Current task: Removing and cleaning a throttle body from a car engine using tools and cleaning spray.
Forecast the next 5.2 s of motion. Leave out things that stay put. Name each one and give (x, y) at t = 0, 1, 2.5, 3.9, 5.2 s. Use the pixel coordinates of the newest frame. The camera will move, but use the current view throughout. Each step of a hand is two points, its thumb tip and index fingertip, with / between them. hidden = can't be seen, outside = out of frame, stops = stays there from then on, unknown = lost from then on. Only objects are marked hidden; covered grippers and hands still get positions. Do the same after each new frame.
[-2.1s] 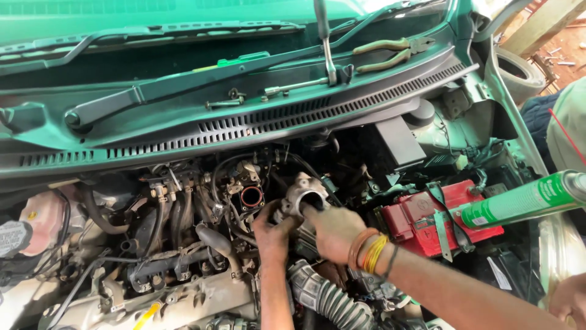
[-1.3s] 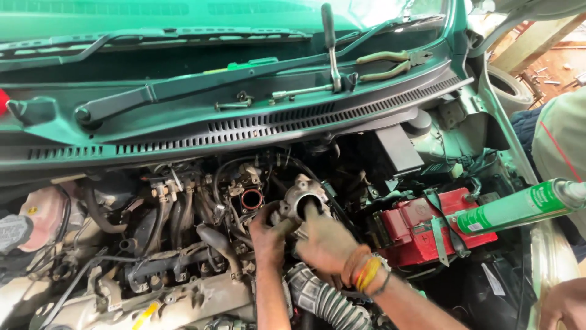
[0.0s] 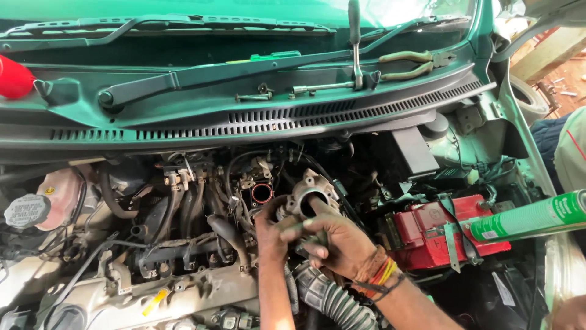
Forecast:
small black cleaning cloth: (317, 238) (328, 211) (419, 242) (323, 211) (330, 208)
right hand: (307, 231)/(310, 208) (328, 242)/(317, 227) (414, 248)/(411, 247) (336, 235)/(325, 218) (342, 219)/(336, 212)

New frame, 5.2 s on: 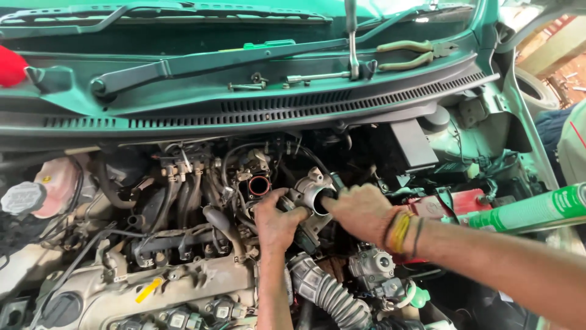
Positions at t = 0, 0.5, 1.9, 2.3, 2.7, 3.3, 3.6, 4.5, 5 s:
silver metal throttle body: (315, 202) (308, 199) (305, 196) (289, 199) (279, 187) (276, 186) (285, 190) (297, 202) (312, 212)
small black cleaning cloth: (326, 200) (397, 208) (309, 201) (361, 202) (311, 195) (337, 180) (293, 185) (369, 169) (335, 185)
left hand: (302, 212)/(285, 190) (295, 209)/(282, 187) (293, 210)/(281, 189) (274, 211)/(264, 186) (272, 197)/(251, 189) (271, 194)/(240, 193) (280, 200)/(254, 189) (286, 212)/(271, 189) (287, 229)/(262, 217)
right hand: (337, 211)/(331, 205) (396, 215)/(395, 206) (313, 223)/(314, 214) (357, 192)/(353, 190) (306, 169)/(296, 174) (341, 183)/(338, 174) (315, 192)/(310, 177) (353, 178)/(345, 172) (319, 195)/(320, 184)

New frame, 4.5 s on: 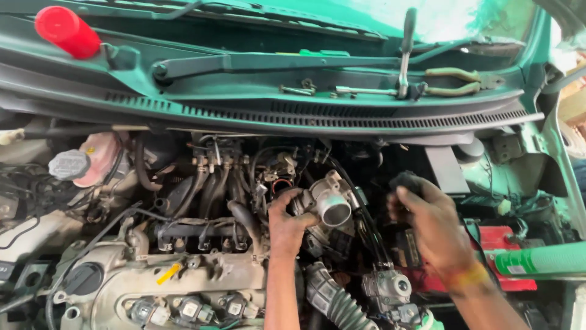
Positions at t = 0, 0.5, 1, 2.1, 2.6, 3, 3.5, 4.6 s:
silver metal throttle body: (326, 210) (340, 222) (334, 261) (334, 255) (335, 260) stops
small black cleaning cloth: (406, 190) (366, 200) (369, 264) (363, 266) (356, 268) (341, 265) (348, 271) (345, 262)
left hand: (314, 219)/(301, 193) (315, 235)/(290, 219) (309, 270)/(331, 260) (322, 267)/(330, 253) (317, 274)/(328, 257) (318, 272)/(329, 257) stops
right hand: (389, 196)/(380, 189) (350, 207)/(350, 197) (374, 279)/(371, 263) (371, 260)/(365, 262) (356, 270)/(359, 262) (350, 291)/(337, 271) (368, 288)/(347, 277) (355, 283)/(341, 276)

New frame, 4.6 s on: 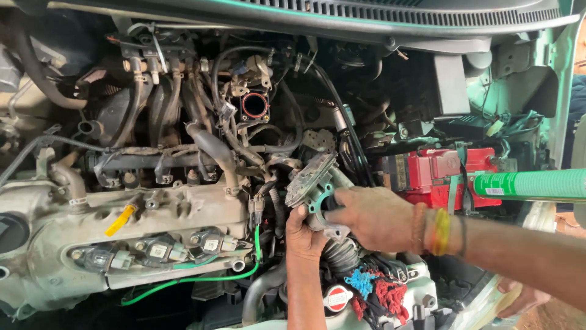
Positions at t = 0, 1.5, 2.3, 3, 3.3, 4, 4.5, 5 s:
silver metal throttle body: (319, 192) (321, 199) (326, 197) (312, 208) (311, 209) (309, 190) (314, 190) (320, 197)
small black cleaning cloth: (332, 203) (336, 215) (337, 215) (433, 211) (402, 226) (357, 217) (325, 210) (381, 209)
left hand: (301, 208)/(314, 191) (296, 217)/(309, 193) (302, 213)/(316, 193) (282, 212)/(299, 188) (277, 214)/(297, 188) (287, 203)/(308, 189) (297, 206)/(313, 186) (294, 203)/(312, 187)
right hand: (344, 226)/(327, 218) (343, 231)/(335, 218) (334, 219)/(328, 228) (437, 222)/(428, 207) (404, 237)/(400, 223) (321, 219)/(321, 213) (324, 203)/(339, 201) (367, 210)/(373, 197)

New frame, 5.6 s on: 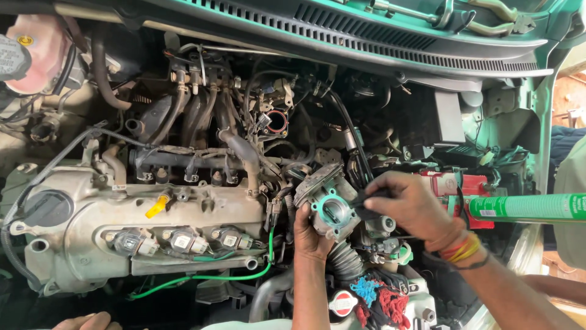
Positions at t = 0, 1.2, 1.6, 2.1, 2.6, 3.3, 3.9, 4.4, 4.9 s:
silver metal throttle body: (328, 202) (326, 203) (314, 199) (319, 202) (335, 201) (334, 168) (309, 121) (298, 129) (305, 134)
small black cleaning cloth: (368, 204) (462, 271) (459, 250) (462, 215) (460, 205) (460, 205) (460, 205) (460, 205) hidden
left hand: (304, 206)/(318, 192) (305, 209)/(318, 193) (292, 205)/(303, 190) (298, 202)/(311, 188) (310, 202)/(329, 192) (326, 204)/(294, 175) (315, 138)/(291, 133) (298, 140)/(284, 142) (317, 111)/(295, 96)
right hand: (366, 206)/(364, 197) (478, 256)/(460, 263) (467, 265)/(469, 250) (459, 220)/(483, 214) (332, 241)/(374, 203) (346, 162)/(370, 145) (335, 100)/(331, 103) (320, 138)/(311, 129) (322, 146)/(312, 139)

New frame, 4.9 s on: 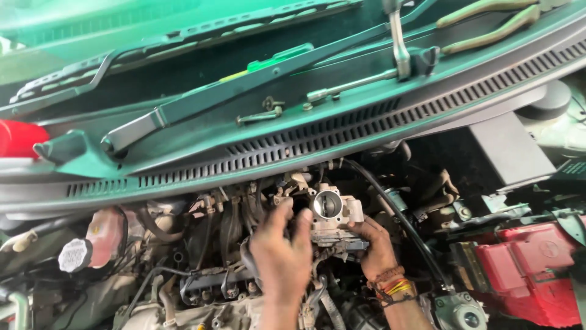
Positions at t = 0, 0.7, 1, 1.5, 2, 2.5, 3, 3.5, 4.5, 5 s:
silver metal throttle body: (333, 215) (327, 224) (324, 225) (326, 226) (321, 226) (317, 227) (311, 224) (297, 220) (304, 209) (305, 205)
left hand: (309, 211)/(290, 199) (306, 167)/(303, 163) (286, 181)/(290, 178) (293, 195)/(303, 181) (274, 193)/(280, 188) (290, 189)/(289, 178) (291, 182)/(287, 174) (282, 180)/(279, 176) (268, 178)/(274, 175) (268, 176)/(273, 172)
right hand: (354, 224)/(345, 217) (346, 230)/(341, 217) (345, 231)/(341, 217) (344, 229)/(339, 216) (341, 232)/(336, 217) (336, 233)/(334, 216) (332, 228)/(327, 210) (315, 228)/(316, 214) (319, 212)/(318, 203) (321, 210)/(319, 202)

